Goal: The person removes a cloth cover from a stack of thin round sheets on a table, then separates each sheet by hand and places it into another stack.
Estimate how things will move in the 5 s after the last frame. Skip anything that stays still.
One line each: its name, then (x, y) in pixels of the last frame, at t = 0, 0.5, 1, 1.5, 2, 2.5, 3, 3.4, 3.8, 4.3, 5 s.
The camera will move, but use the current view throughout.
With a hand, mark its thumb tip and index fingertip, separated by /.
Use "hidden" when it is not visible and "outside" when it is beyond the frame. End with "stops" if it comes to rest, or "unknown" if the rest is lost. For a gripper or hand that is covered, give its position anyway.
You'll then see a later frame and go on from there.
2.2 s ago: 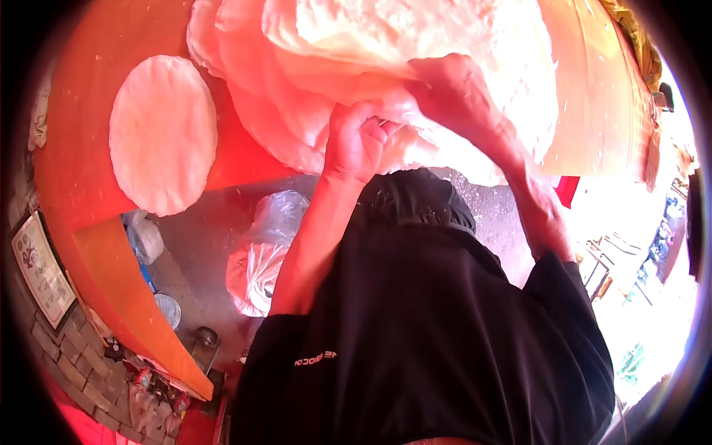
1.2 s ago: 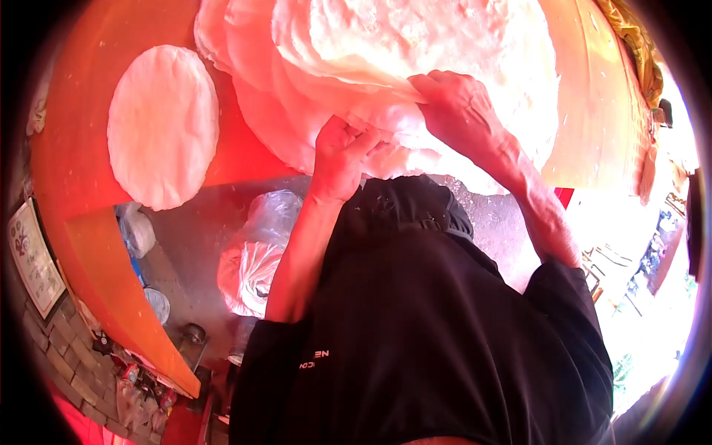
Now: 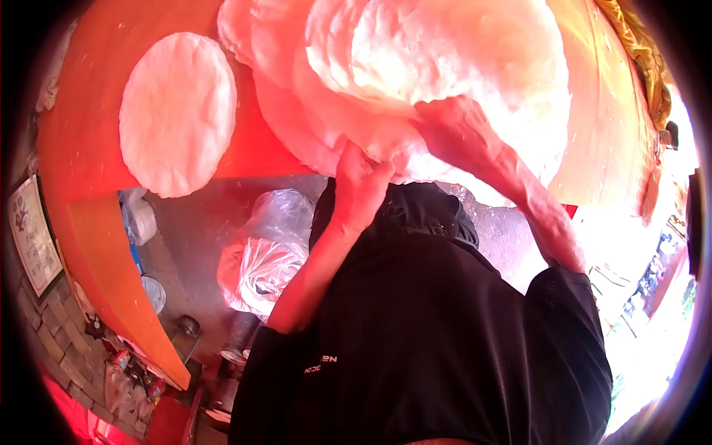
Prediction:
bunch of thin round sheets: hidden hidden hidden hidden hidden (380, 104) (379, 101) (381, 96) (384, 95) (370, 108) (379, 86)
thin round white sheet: (439, 50) (421, 69) (421, 69) (413, 57) (400, 62) (478, 49) (521, 34) (463, 6) (413, 74) (408, 56) hidden
left hand: (393, 161)/(383, 123) (333, 143)/(352, 132) (342, 132)/(353, 125) (347, 140)/(355, 132) (350, 136)/(356, 127) (350, 138)/(353, 132) (351, 136)/(359, 123) (343, 132)/(352, 121) (351, 131)/(359, 117) (349, 134)/(354, 120) (341, 145)/(349, 136)
right hand: (427, 122)/(426, 121) (392, 171)/(400, 125) (382, 148)/(385, 124) (385, 114)/(395, 115) (358, 129)/(361, 109) (465, 43)/(453, 43) unknown

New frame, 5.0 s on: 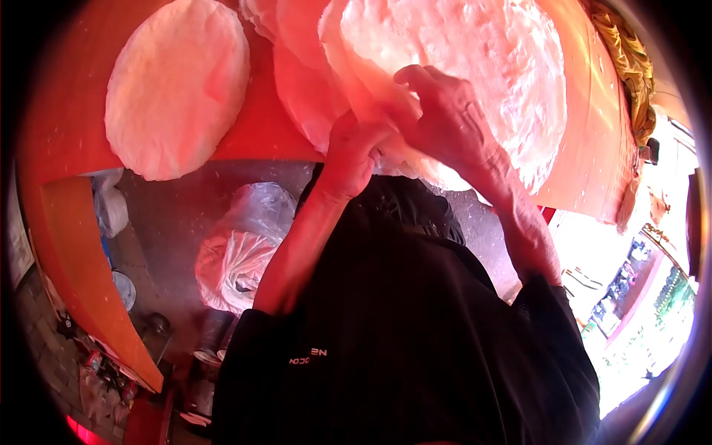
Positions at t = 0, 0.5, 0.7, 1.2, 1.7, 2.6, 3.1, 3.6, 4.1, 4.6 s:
bunch of thin round sheets: (428, 78) (427, 64) (447, 65) (405, 102) (375, 61) (378, 65) (366, 66) (361, 77) (371, 71) (376, 67)
left hand: (377, 130)/(387, 122) (389, 129)/(384, 106) (412, 144)/(404, 110) (264, 99)/(276, 85) (296, 83)/(276, 72) (304, 111)/(287, 87) (289, 112)/(278, 90) (267, 115)/(262, 91) (281, 86)/(264, 79) (291, 86)/(275, 80)
right hand: (396, 101)/(412, 90) (394, 69)/(404, 77) (382, 79)/(401, 78) (562, 29)/(539, 2) (482, 54)/(477, 47) (482, 42)/(469, 37) (475, 73)/(461, 68) (473, 85)/(475, 85) (477, 62)/(484, 58) (490, 36)/(487, 33)

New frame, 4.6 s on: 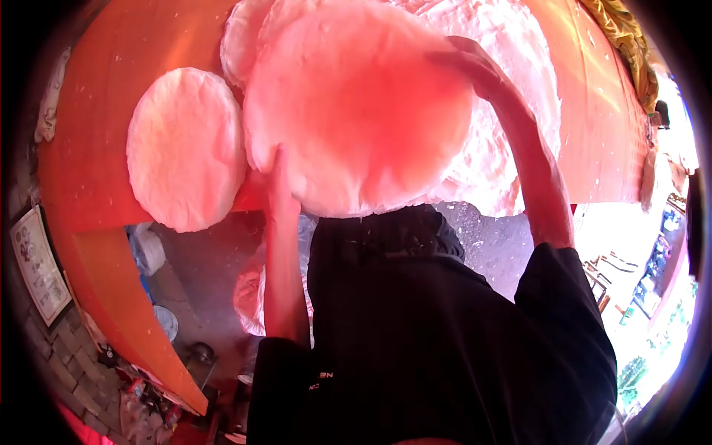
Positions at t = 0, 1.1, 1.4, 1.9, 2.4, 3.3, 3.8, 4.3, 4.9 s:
bunch of thin round sheets: (358, 107) (358, 122) (357, 124) (349, 122) (298, 126) (188, 151) stops
thin round white sheet: hidden hidden hidden hidden hidden hidden (434, 78) (474, 93) (480, 111)
left hand: (281, 146)/(269, 139) (290, 167)/(269, 146) (272, 176)/(261, 151) (294, 178)/(277, 160) (222, 177)/(216, 154) (155, 217)/(149, 212) (151, 225)/(145, 228) (359, 183)/(357, 169) (442, 163)/(437, 163)
right hand: (447, 56)/(449, 50) (439, 49)/(444, 51) (432, 47)/(421, 46) (436, 70)/(433, 62) outside (216, 95)/(218, 95) (373, 126)/(379, 75) (492, 165)/(487, 156) (479, 170)/(478, 167)

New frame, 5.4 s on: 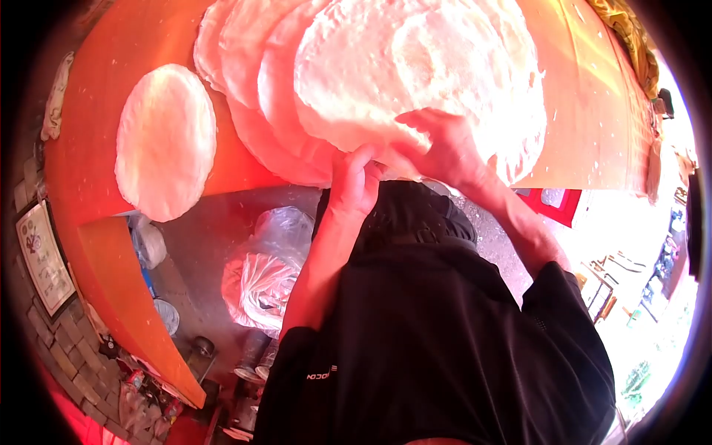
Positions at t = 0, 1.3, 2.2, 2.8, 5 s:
thin round white sheet: (395, 72) (375, 94) (350, 78) (346, 99) hidden
left hand: (375, 144)/(375, 127) (324, 154)/(338, 145) (304, 171)/(308, 166) (324, 176)/(332, 173) (339, 110)/(352, 103)
right hand: (403, 133)/(405, 120) (387, 214)/(374, 155) (425, 104)/(407, 100) (407, 162)/(391, 138) unknown

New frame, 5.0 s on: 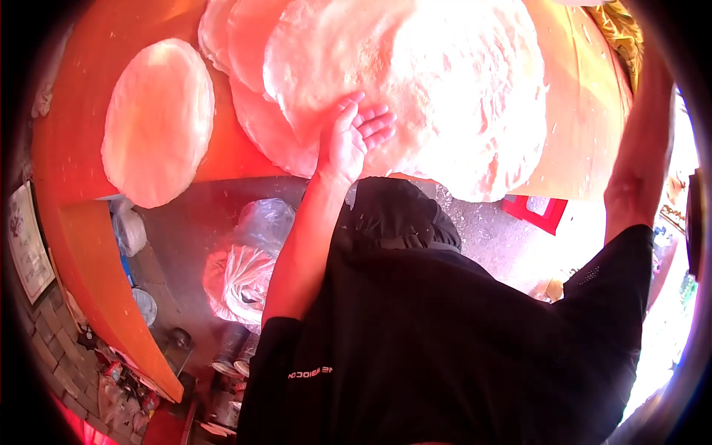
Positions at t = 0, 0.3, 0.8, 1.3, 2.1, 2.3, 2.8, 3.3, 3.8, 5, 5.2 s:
bunch of thin round sheets: hidden hidden hidden hidden hidden hidden hidden hidden hidden (373, 102) (368, 128)
thin round white sheet: hidden hidden (358, 67) (356, 80) (405, 66) (407, 71) (403, 53) (432, 34) (424, 44) (416, 62) (415, 66)
left hand: (351, 102)/(364, 97) (353, 104)/(365, 97) (304, 142)/(301, 137) (309, 136)/(325, 127) (362, 143)/(366, 142) (383, 148)/(387, 149) (392, 128)/(400, 109) (414, 109)/(414, 99) (373, 135)/(371, 135) (296, 131)/(305, 125) (296, 142)/(308, 134)

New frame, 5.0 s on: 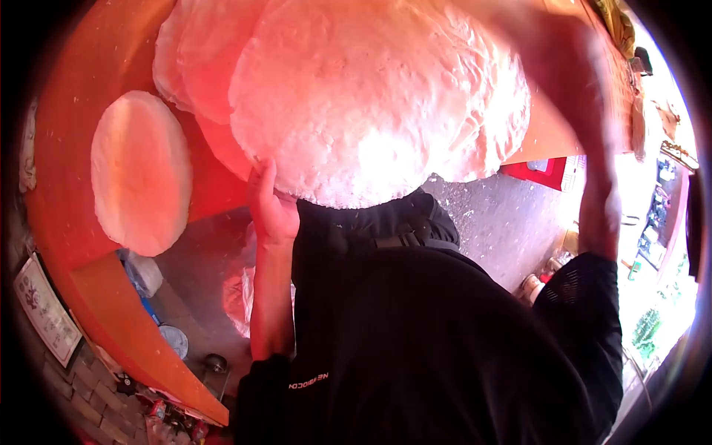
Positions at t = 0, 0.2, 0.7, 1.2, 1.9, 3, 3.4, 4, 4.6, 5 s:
bunch of thin round sheets: (339, 106) (339, 133) (360, 121) (353, 116) (300, 89) (116, 180) (131, 174) (141, 176) stops
thin round white sheet: hidden hidden hidden hidden hidden (358, 63) (358, 63) (358, 63) (381, 58) (404, 50)
left hand: (267, 158)/(275, 149) (271, 168)/(282, 156) (253, 171)/(287, 151) (239, 153)/(266, 139) (184, 140)/(199, 120) (94, 233)/(90, 221) (101, 205)/(85, 202) (147, 161)/(132, 146) (289, 120)/(278, 105) (287, 113)/(289, 111)
right hand: (522, 33)/(533, 25) (423, 117)/(419, 112) (330, 190)/(338, 188) (299, 198)/(317, 191) (433, 67)/(433, 62) (139, 125)/(142, 119) (157, 168)/(164, 141) (254, 221)/(259, 201) (481, 127)/(472, 122) (501, 135)/(490, 123)

